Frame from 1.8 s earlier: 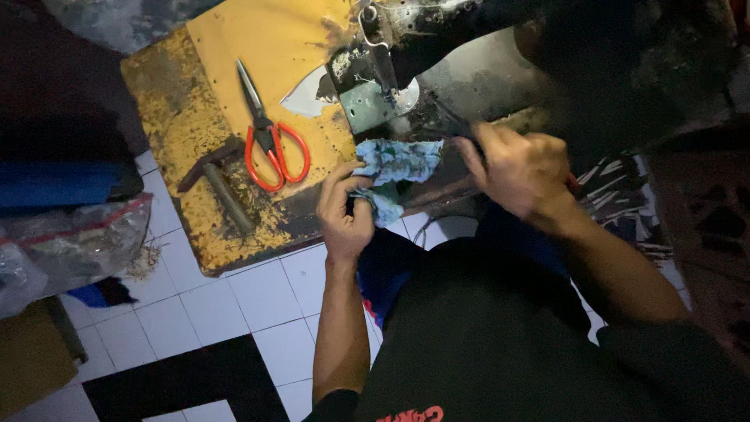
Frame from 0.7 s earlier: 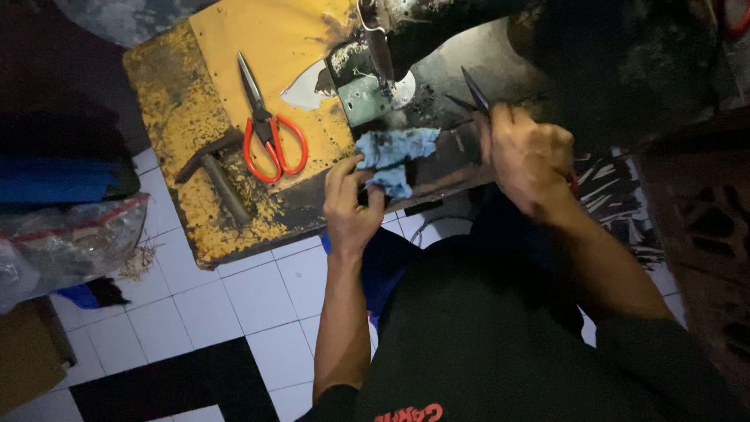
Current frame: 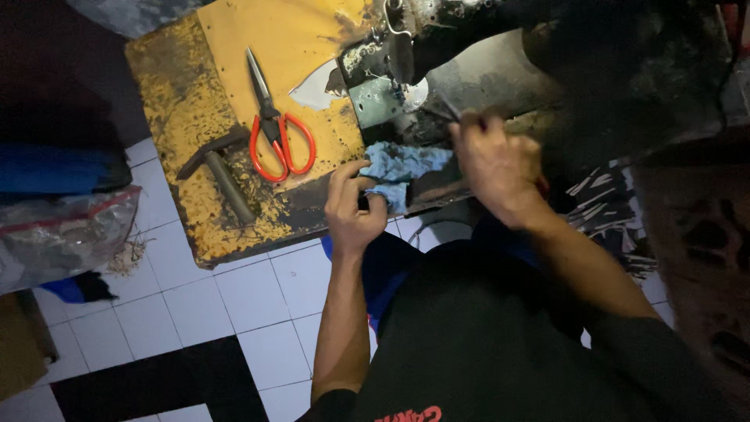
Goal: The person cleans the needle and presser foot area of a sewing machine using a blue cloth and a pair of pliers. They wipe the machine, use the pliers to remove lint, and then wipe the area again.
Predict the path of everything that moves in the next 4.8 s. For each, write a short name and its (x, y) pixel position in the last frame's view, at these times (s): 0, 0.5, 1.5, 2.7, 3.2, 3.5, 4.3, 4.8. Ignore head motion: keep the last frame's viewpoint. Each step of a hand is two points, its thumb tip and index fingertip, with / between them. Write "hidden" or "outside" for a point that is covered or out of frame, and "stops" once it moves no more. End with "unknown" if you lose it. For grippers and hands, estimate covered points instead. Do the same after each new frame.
light blue cloth: (398, 168) (368, 191) (325, 197) (295, 203) (325, 197) (331, 194) (345, 192) (344, 190)
large red-handled scissors: (459, 121) (433, 133) (419, 157) (397, 167) (396, 166) (395, 165) (454, 148) (506, 10)
left hand: (371, 190)/(369, 185) (334, 206)/(341, 202) (292, 208)/(301, 206) (257, 202)/(268, 201) (296, 203)/(303, 203) (300, 200)/(306, 199) (313, 197)/(322, 189) (313, 196)/(322, 190)
right hand: (456, 133)/(479, 127) (428, 136)/(442, 123) (420, 170)/(433, 160) (394, 177)/(404, 165) (397, 178)/(406, 164) (398, 177)/(407, 165) (447, 152)/(454, 141) (490, 2)/outside

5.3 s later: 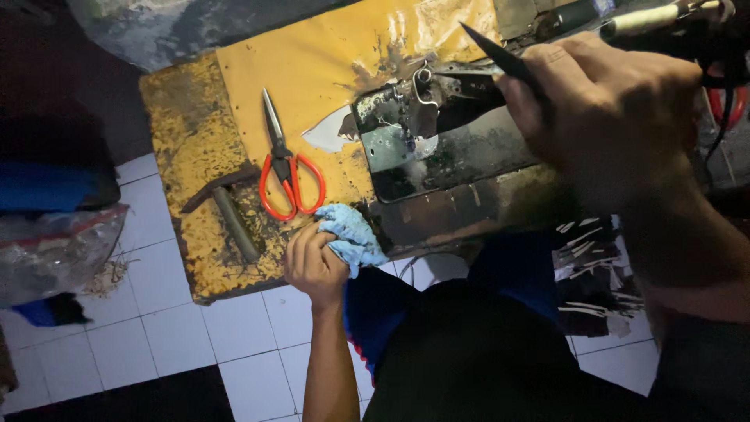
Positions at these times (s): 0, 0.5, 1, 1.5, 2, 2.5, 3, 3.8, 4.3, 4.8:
large red-handled scissors: (525, 76) (521, 96) (521, 89) (518, 98) (522, 90) (517, 98) (527, 96) (518, 94) (510, 102) (508, 97)
right hand: (502, 82)/(530, 67) (502, 100)/(537, 91) (503, 100)/(537, 87) (500, 104)/(529, 96) (508, 104)/(540, 91) (496, 108)/(529, 94) (524, 97)/(539, 75) (539, 116)/(530, 83) (551, 113)/(553, 96) (522, 98)/(530, 79)

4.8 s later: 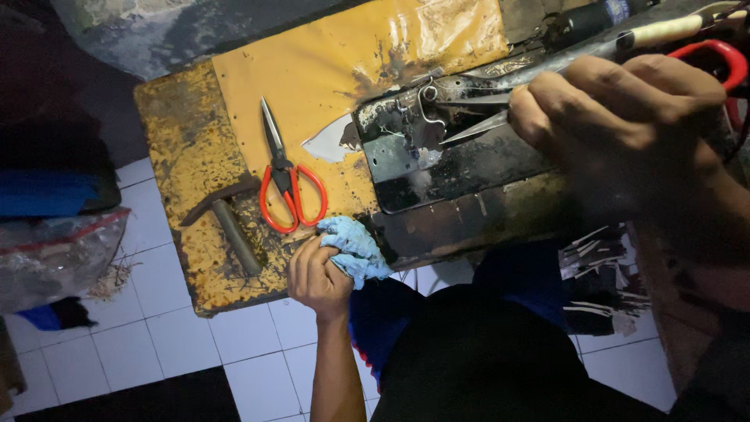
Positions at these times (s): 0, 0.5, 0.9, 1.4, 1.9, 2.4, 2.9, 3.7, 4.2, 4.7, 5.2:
large red-handled scissors: (512, 107) (509, 110) (512, 120) (505, 122) (523, 113) (510, 105) (512, 113) (498, 172) (504, 118) (505, 98) (514, 100)
right hand: (527, 108)/(535, 87) (519, 107)/(541, 99) (527, 111)/(549, 106) (520, 117)/(553, 112) (522, 123)/(545, 106) (507, 128)/(524, 92) (519, 129)/(551, 102) (470, 161)/(491, 144) (503, 137)/(522, 104) (496, 123)/(519, 89) (507, 123)/(523, 93)

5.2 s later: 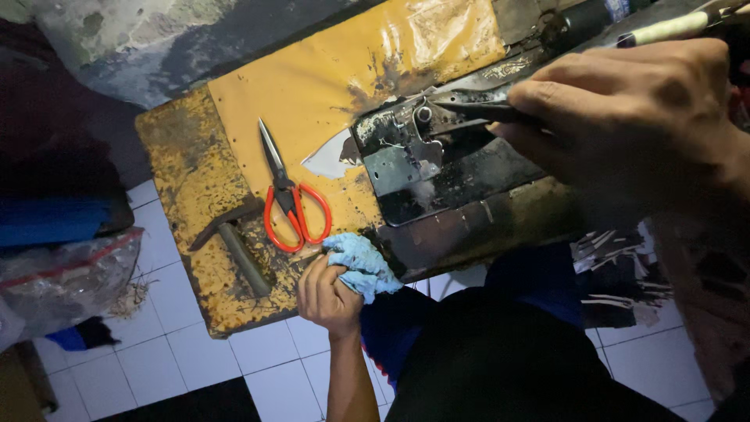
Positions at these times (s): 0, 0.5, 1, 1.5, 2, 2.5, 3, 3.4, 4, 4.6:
light blue cloth: (362, 264) (363, 263) (363, 261) (367, 268) (374, 259) stops
large red-handled scissors: (511, 111) (521, 105) (498, 182) (429, 248) (427, 267) (538, 218) (534, 125) (533, 121) (529, 123) (527, 125)
left hand: (326, 269)/(339, 267) (328, 269)/(340, 266) (333, 268)/(341, 264) (340, 279)/(346, 267) (376, 266)/(365, 254) (369, 270)/(362, 256) (374, 276)/(358, 258) (376, 276)/(359, 259) (377, 278)/(362, 261) (378, 280)/(365, 262)
right hand: (506, 135)/(520, 103) (521, 131)/(523, 100) (493, 205)/(505, 177) (421, 257)/(435, 241) (423, 276)/(440, 267) (524, 225)/(537, 209) (518, 129)/(544, 114) (520, 126)/(543, 107) (515, 142)/(538, 116) (517, 144)/(529, 110)

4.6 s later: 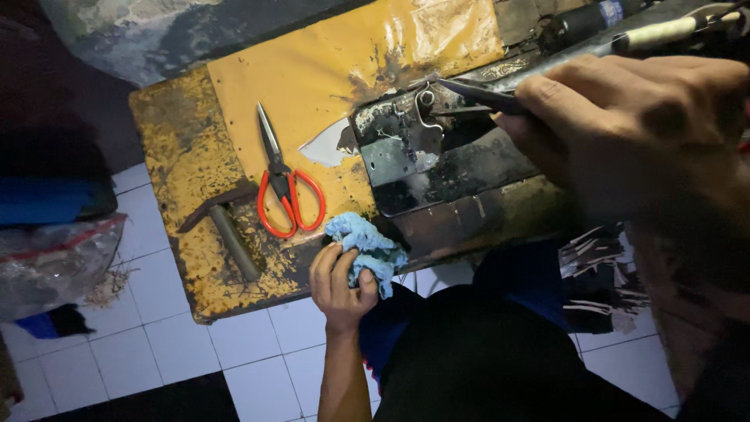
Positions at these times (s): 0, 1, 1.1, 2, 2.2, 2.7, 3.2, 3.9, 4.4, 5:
large red-handled scissors: (516, 105) (508, 104) (502, 104) (510, 92) (493, 100) (510, 74) (486, 84) (486, 89) (491, 90) (503, 87)
right hand: (506, 124)/(518, 92) (510, 134)/(522, 100) (505, 139)/(520, 99) (507, 116)/(517, 86) (498, 122)/(508, 82) (548, 115)/(539, 91) (518, 112)/(503, 82) (507, 108)/(504, 76) (518, 131)/(517, 90) (526, 111)/(537, 84)

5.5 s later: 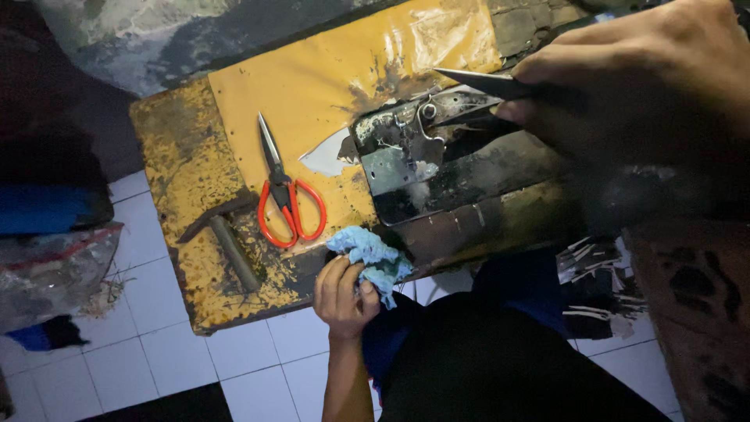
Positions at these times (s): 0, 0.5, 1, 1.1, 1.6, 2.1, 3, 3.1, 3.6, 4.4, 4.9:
large red-handled scissors: (518, 90) (509, 107) (509, 103) (513, 102) (512, 107) (518, 99) (521, 105) (516, 111) (511, 109) (497, 115) (504, 111)
right hand: (517, 121)/(531, 89) (514, 131)/(525, 109) (501, 126)/(516, 98) (510, 128)/(523, 98) (511, 129)/(517, 106) (513, 123)/(530, 98) (509, 125)/(520, 101) (509, 130)/(518, 108) (512, 134)/(521, 109) (505, 137)/(510, 120) (507, 141)/(516, 110)

